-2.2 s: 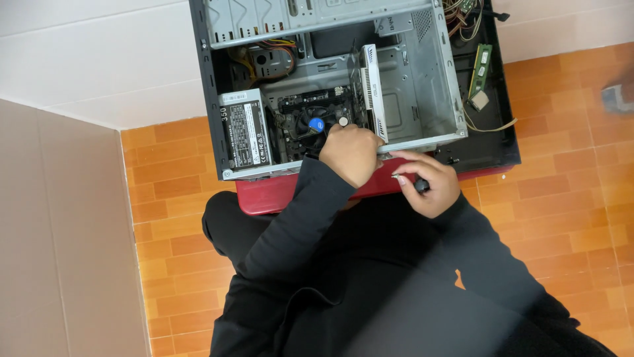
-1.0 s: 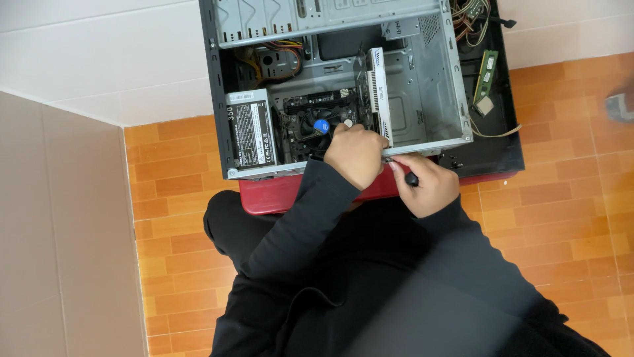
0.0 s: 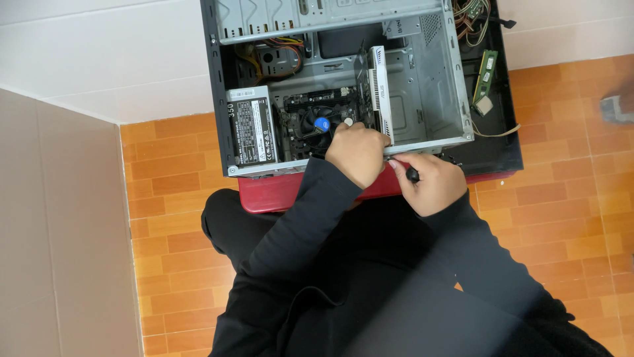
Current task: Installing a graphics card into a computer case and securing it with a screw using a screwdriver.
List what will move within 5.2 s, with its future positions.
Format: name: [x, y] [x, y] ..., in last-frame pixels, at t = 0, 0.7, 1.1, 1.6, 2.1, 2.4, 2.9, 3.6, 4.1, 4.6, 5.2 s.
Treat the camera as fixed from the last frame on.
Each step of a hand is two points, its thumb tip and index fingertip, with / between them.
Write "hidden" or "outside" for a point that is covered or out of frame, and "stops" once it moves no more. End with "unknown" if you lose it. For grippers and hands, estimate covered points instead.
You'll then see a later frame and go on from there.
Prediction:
left hand: [383, 148]/[372, 159] [385, 152]/[373, 161] [384, 155]/[373, 160] [385, 157]/[374, 157] [385, 161]/[377, 153] [384, 160]/[376, 152] [382, 161]/[374, 154] [382, 160]/[377, 152] [383, 163]/[384, 148] stops

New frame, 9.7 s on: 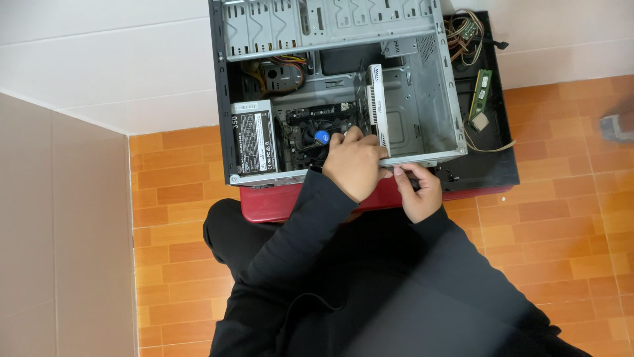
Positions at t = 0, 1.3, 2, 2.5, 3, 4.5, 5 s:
black-handled screwdriver: [415, 184] [415, 185] [414, 185] [414, 185] [414, 184] [415, 188] [422, 197]
right hand: [398, 169]/[396, 169] [399, 168]/[396, 169] [397, 169]/[396, 168] [396, 169]/[396, 168] [395, 170]/[394, 167] [398, 173]/[396, 167] [427, 182]/[405, 193]

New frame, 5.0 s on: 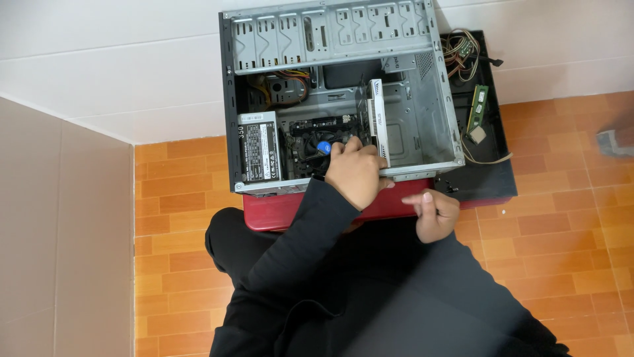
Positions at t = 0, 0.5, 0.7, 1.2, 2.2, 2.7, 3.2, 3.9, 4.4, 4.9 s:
black-handled screwdriver: [420, 205] [427, 216] [427, 216] [427, 219] [435, 181] [424, 181] [421, 178] [411, 180] [408, 179] [405, 178]
right hand: [425, 191]/[404, 201] [435, 209]/[406, 202] [429, 207]/[406, 208] [429, 205]/[401, 220] [449, 178]/[428, 185] [429, 175]/[412, 185] [427, 173]/[410, 183] [412, 179]/[398, 181] [409, 184]/[401, 182] [398, 187]/[400, 200]

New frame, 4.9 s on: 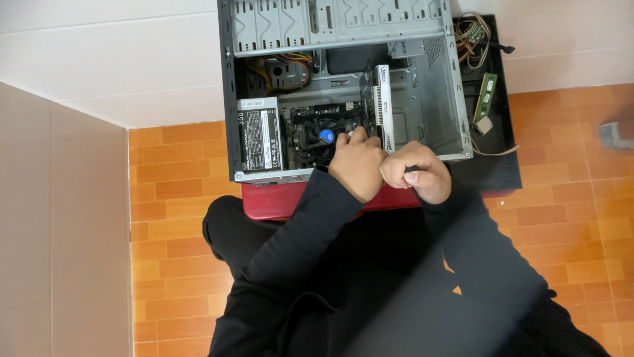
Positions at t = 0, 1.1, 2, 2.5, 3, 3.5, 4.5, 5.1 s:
left hand: [384, 165]/[376, 166] [388, 169]/[384, 157] [391, 166]/[378, 164] [387, 166]/[381, 163] [387, 159]/[382, 164] [385, 168]/[380, 162] [384, 150]/[378, 167] [387, 155]/[381, 168]
right hand: [403, 180]/[404, 193] [416, 165]/[401, 168] [426, 159]/[403, 176] [409, 171]/[409, 165] [421, 165]/[399, 178] [415, 171]/[404, 174] [416, 162]/[393, 180] [423, 166]/[411, 186]

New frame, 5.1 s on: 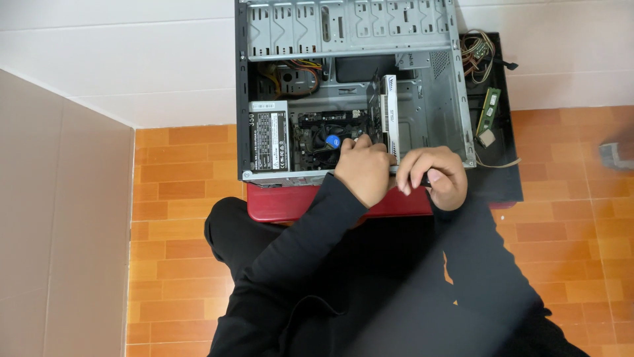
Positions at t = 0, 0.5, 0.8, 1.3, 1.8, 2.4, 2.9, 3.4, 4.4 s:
black-handled screwdriver: [422, 179] [412, 185] [416, 188] [414, 184] [410, 182] [409, 173] [421, 175] stops
left hand: [389, 160]/[383, 173] [390, 172]/[384, 175] [388, 167]/[382, 176] [394, 176]/[387, 173] [386, 161]/[378, 172] [386, 164]/[387, 167] [390, 162]/[387, 169] [389, 167]/[390, 166] [393, 170]/[388, 164]
right hand: [426, 172]/[414, 191] [405, 169]/[414, 204] [423, 165]/[413, 203] [439, 168]/[406, 194] [412, 167]/[400, 192] [401, 168]/[414, 194] [414, 163]/[403, 190] [445, 179]/[405, 184] [432, 171]/[404, 184]

